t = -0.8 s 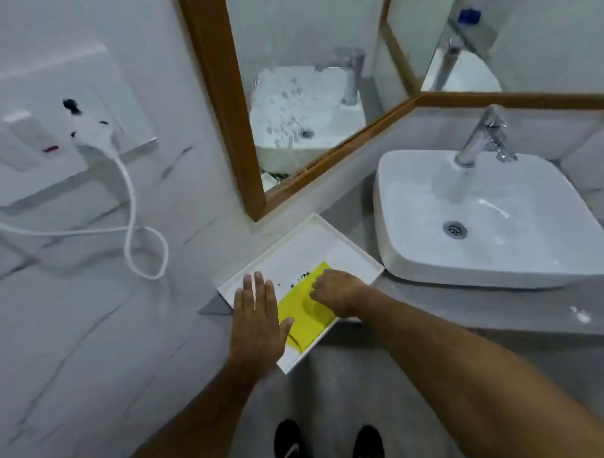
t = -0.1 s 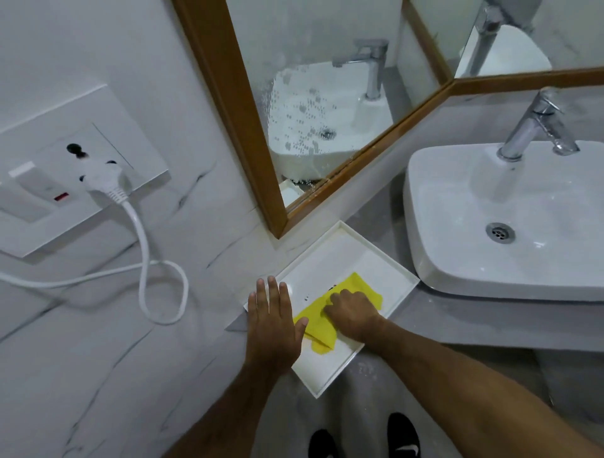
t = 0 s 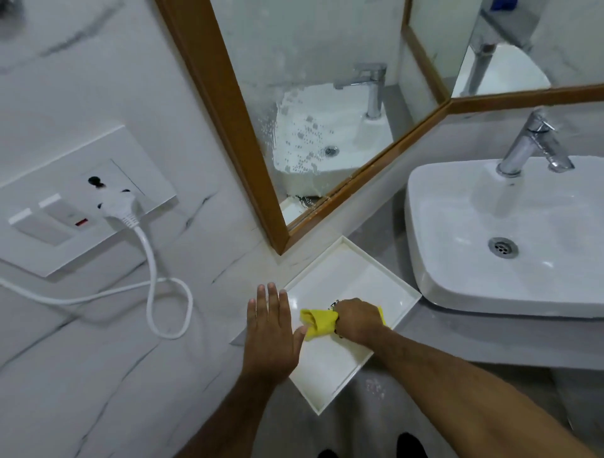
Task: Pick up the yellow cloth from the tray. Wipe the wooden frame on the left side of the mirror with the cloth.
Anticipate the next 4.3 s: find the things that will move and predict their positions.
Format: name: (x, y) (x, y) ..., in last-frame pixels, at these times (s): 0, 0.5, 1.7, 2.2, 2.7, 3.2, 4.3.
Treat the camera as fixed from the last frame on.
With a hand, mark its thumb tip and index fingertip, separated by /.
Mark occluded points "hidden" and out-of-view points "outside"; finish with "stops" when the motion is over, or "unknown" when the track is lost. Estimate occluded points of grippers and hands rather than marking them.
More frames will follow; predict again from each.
yellow cloth: (332, 321) (402, 128) hidden hidden outside outside (295, 102)
left hand: (304, 324)/(280, 295) (300, 130)/(271, 58) unknown
right hand: (337, 321)/(338, 322) (410, 96)/(394, 102) unknown

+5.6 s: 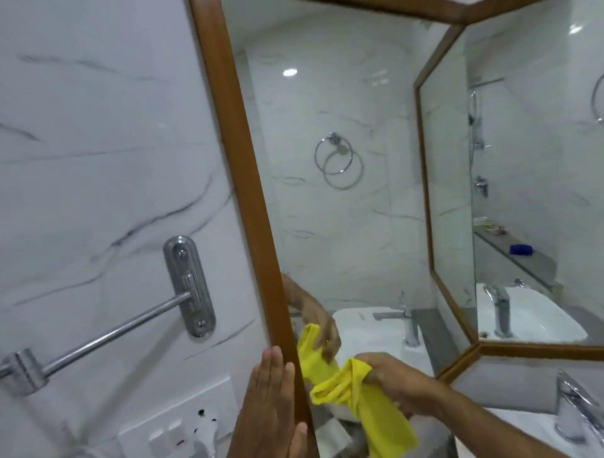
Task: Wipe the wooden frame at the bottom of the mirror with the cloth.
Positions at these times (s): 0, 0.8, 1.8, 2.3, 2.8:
yellow cloth: (370, 406) (300, 95) (330, 333) (357, 440) (394, 428)
left hand: (308, 413)/(290, 361) (252, 150)/(227, 90) (298, 371)/(275, 333) (313, 432)/(291, 380) outside
right hand: (352, 379)/(347, 384) (297, 74)/(306, 76) (315, 359)/(302, 326) outside outside/(394, 426)

